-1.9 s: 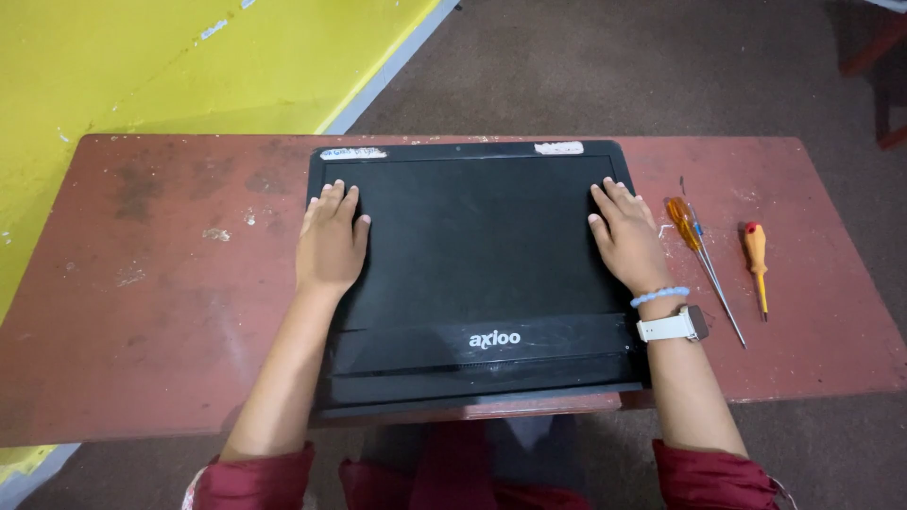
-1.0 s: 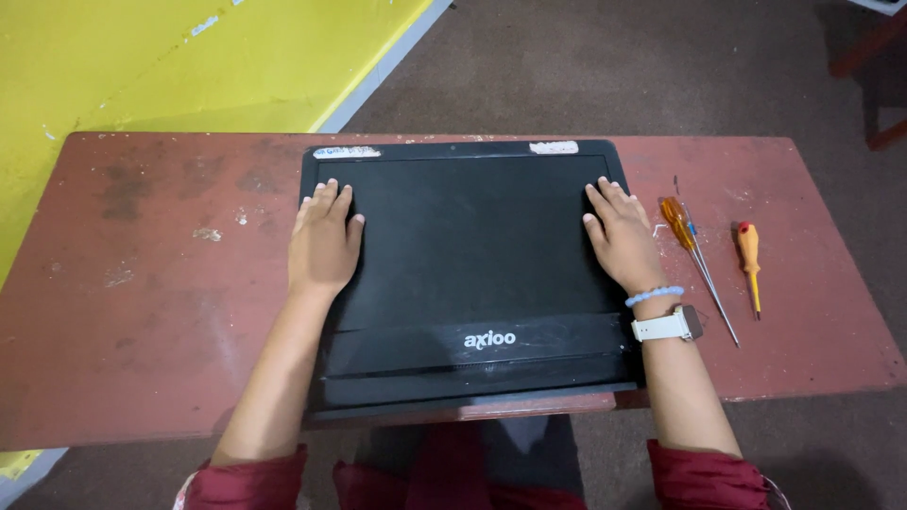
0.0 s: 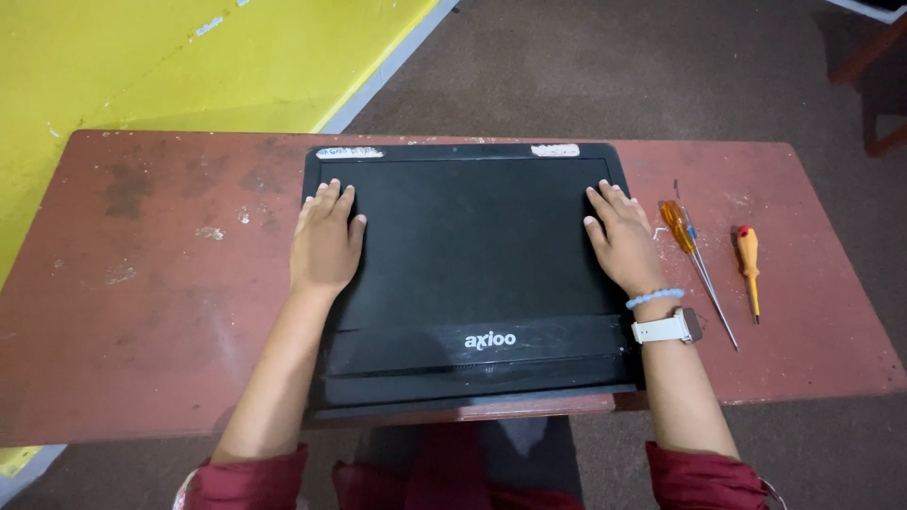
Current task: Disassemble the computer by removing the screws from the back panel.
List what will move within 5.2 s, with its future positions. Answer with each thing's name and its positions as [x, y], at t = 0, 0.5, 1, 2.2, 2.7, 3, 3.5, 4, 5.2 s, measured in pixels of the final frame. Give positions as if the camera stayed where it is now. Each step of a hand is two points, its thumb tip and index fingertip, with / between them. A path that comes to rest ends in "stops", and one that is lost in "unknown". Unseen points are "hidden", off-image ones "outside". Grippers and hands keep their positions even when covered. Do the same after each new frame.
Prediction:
black Axioo all-in-one computer: [473, 273] [473, 273] [473, 273] [460, 343] [584, 299] [625, 285] [668, 270] [516, 321] [480, 298]
left hand: [361, 216]/[350, 190] [360, 217]/[349, 190] [247, 346]/[271, 291] [182, 494]/[167, 381] [115, 226]/[81, 214] [492, 429]/[517, 429] [499, 426]/[546, 453] [344, 443]/[357, 421] [437, 483]/[402, 395]
right hand: [588, 217]/[587, 190] [587, 217]/[586, 189] [672, 325]/[670, 292] [505, 398]/[543, 315] unknown

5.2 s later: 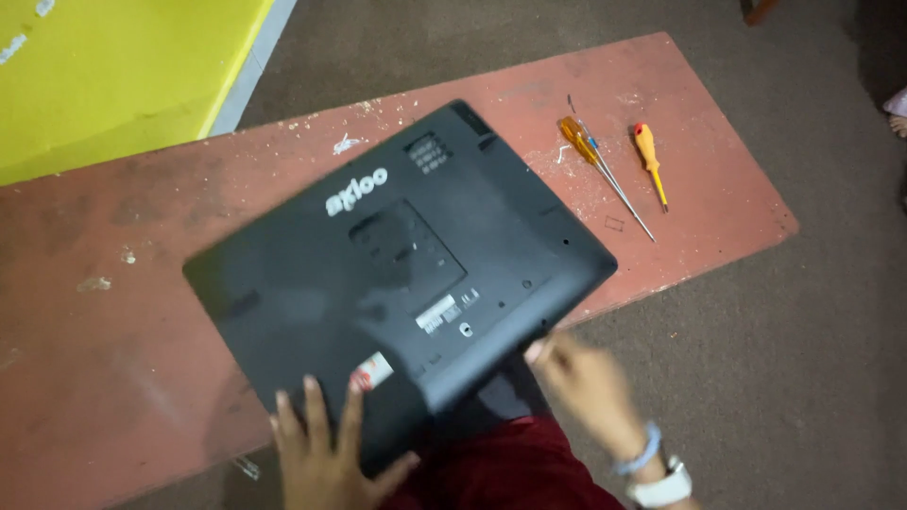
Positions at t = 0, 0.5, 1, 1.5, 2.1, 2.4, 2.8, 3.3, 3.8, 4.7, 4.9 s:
black Axioo all-in-one computer: [404, 269] [379, 204] [369, 199] stops
long screwdriver with translucent orange handle: [597, 163] [591, 153] [683, 126] [642, 161] [639, 179] [645, 176] [631, 199] [628, 205] [628, 205] [677, 252] [640, 210]
left hand: [415, 451]/[354, 385] [315, 365]/[274, 270] [304, 328]/[279, 268] [593, 247]/[569, 249] [590, 258]/[571, 256] [590, 256]/[570, 258] [582, 262]/[569, 263] [578, 262]/[567, 264] [582, 265]/[571, 265] [596, 266]/[595, 263] [605, 256]/[604, 255]
right hand: [536, 351]/[546, 363] [579, 154]/[602, 147] [684, 130]/[685, 111] [660, 160]/[661, 141] [664, 189]/[646, 163] [671, 185]/[665, 170] [596, 225]/[593, 211] [594, 225]/[586, 218] [618, 217]/[623, 201] [787, 240]/[749, 235] [715, 189]/[715, 173]

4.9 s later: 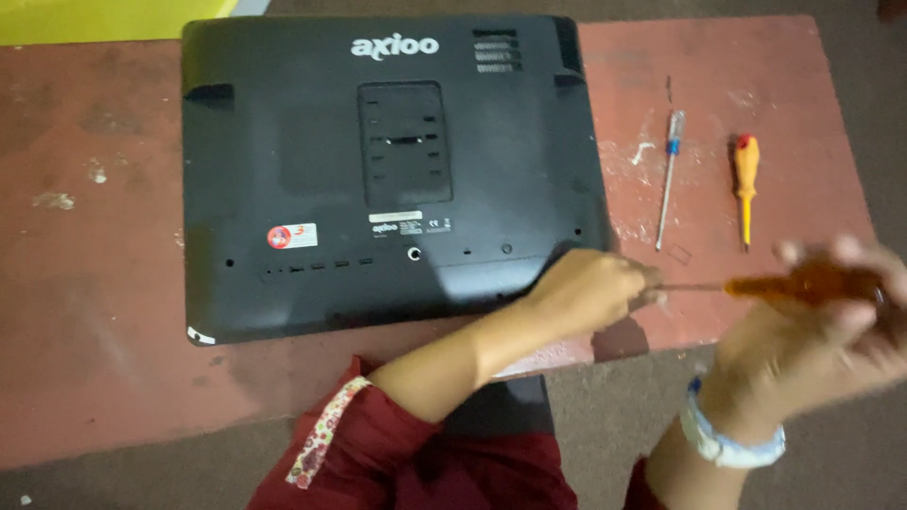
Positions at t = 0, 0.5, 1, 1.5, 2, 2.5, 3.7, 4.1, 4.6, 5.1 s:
long screwdriver with translucent orange handle: [744, 288] [718, 266] [874, 287] [802, 276] [749, 270] [701, 206] [684, 205] stops
yellow screwdriver with red cap: [745, 184] [745, 184] [745, 184] [745, 184] [745, 184] [745, 184] [691, 258] [686, 261] [692, 269] [656, 281]
left hand: [657, 298]/[653, 292] [643, 282]/[630, 279] [616, 212]/[619, 215] [623, 228]/[624, 238] [630, 224]/[625, 239] [625, 226]/[622, 228] [621, 285]/[614, 280] [615, 282]/[607, 282] [619, 297]/[611, 291] [617, 298]/[615, 285]
right hand: [868, 295]/[865, 264] [683, 267]/[699, 259] [836, 286]/[832, 280] [766, 289]/[760, 282] [718, 278]/[690, 264] [702, 223]/[712, 231] [688, 260]/[736, 223] [675, 268]/[716, 227] [716, 272]/[664, 254] [669, 259]/[690, 284]

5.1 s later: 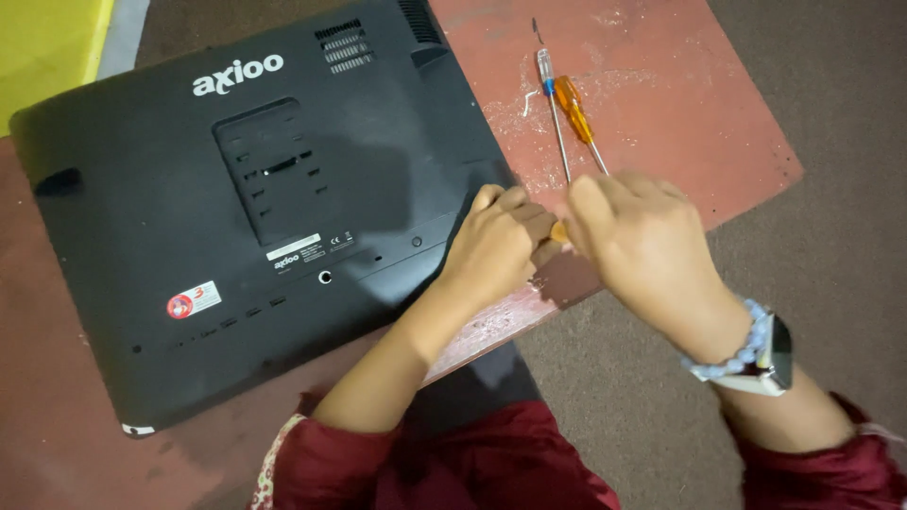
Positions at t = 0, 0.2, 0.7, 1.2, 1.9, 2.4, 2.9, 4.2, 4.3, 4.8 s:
yellow screwdriver with red cap: [561, 231] [569, 240] [601, 244] [559, 226] [568, 191] [581, 204] [567, 206] [617, 250] [617, 242] [553, 136]
left hand: [550, 253]/[546, 240] [573, 260]/[577, 227] [606, 251]/[579, 256] [573, 233]/[580, 196] [581, 207]/[581, 152] [575, 190]/[603, 174] [579, 205]/[582, 193] [662, 262]/[658, 253] [658, 256]/[647, 235] [559, 74]/[526, 86]
right hand: [570, 205]/[596, 222] [578, 242]/[574, 229] [596, 216]/[654, 231] [596, 215]/[572, 216] [601, 187]/[618, 156] [603, 180]/[611, 157] [603, 179]/[611, 158] [604, 179]/[610, 159] [605, 180]/[610, 160] [612, 181]/[619, 176]

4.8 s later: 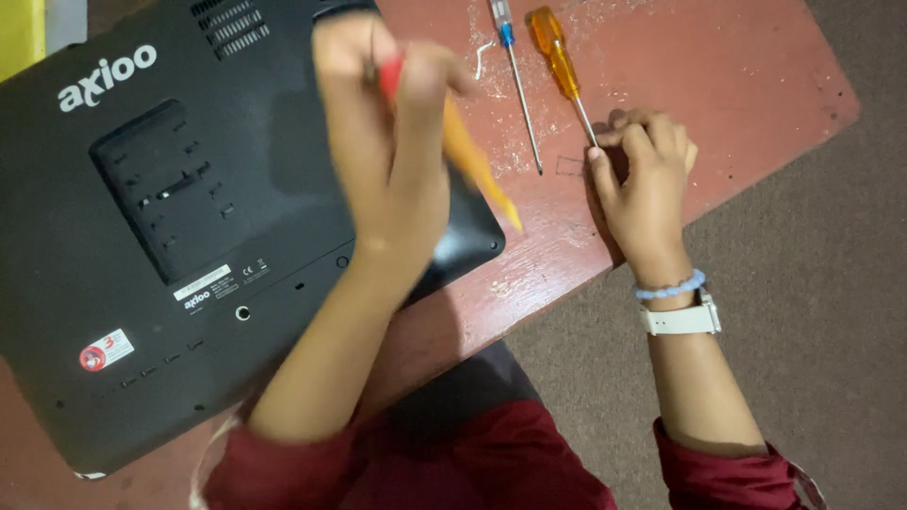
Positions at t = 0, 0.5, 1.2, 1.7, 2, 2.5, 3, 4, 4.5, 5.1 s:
long screwdriver with translucent orange handle: [575, 98] [649, 72] [460, 169] [505, 194] [539, 228] [559, 223] [527, 205] [578, 223] [563, 190] [538, 191]
yellow screwdriver with red cap: [456, 142] [504, 96] [501, 89] stops
left hand: [422, 70]/[402, 79] [521, 58]/[476, 43] [499, 179]/[471, 184] [551, 208]/[520, 165] [549, 244]/[560, 182] [600, 238]/[584, 177] [555, 227]/[526, 222] [532, 227]/[539, 207] [526, 222]/[527, 199] [520, 222]/[503, 224]
right hand: [594, 150]/[602, 144] [644, 148]/[644, 150] [625, 126]/[675, 80] [627, 129]/[672, 86] [659, 128]/[678, 82] [746, 170]/[716, 211] [576, 219]/[608, 107] [534, 229]/[529, 233] [510, 224]/[508, 226] [514, 227]/[497, 226]

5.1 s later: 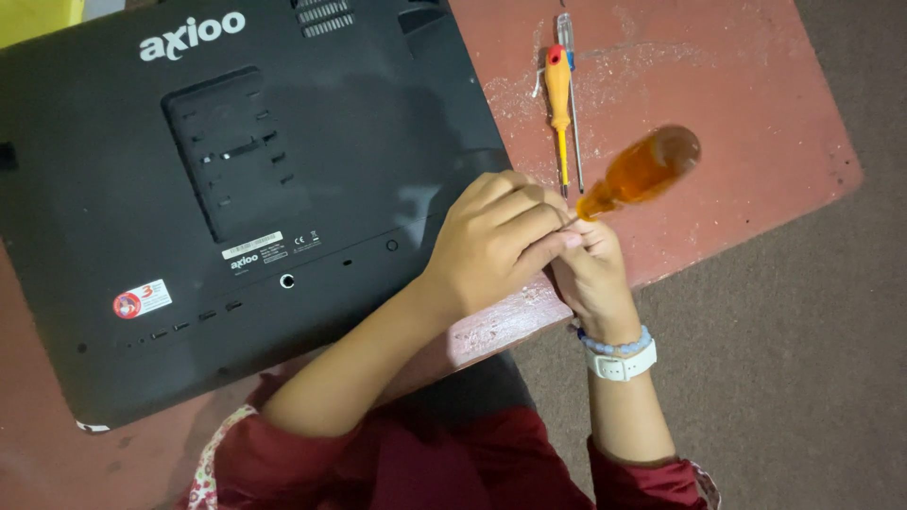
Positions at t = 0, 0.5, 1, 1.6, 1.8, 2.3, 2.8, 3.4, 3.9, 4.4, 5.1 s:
long screwdriver with translucent orange handle: [588, 208] [589, 183] [521, 169] [542, 176] [556, 192] [591, 201] [613, 196] [546, 176] [570, 188] [558, 189] [440, 124]
left hand: [580, 232]/[560, 232] [570, 222]/[553, 221] [549, 214]/[531, 221] [554, 220]/[533, 226] [565, 230]/[535, 234] [596, 235]/[569, 227] [566, 231]/[563, 231] [551, 221]/[526, 235] [546, 226]/[537, 234] [550, 224]/[529, 240] [505, 178]/[497, 183]
right hand: [556, 239]/[534, 237] [559, 219]/[539, 202] [572, 194]/[565, 177] [570, 196]/[566, 178] [568, 194]/[564, 176] [543, 233]/[548, 208] [546, 241]/[532, 254] [631, 208]/[613, 180] [627, 209]/[611, 181] [625, 211]/[607, 182] [534, 238]/[552, 202]

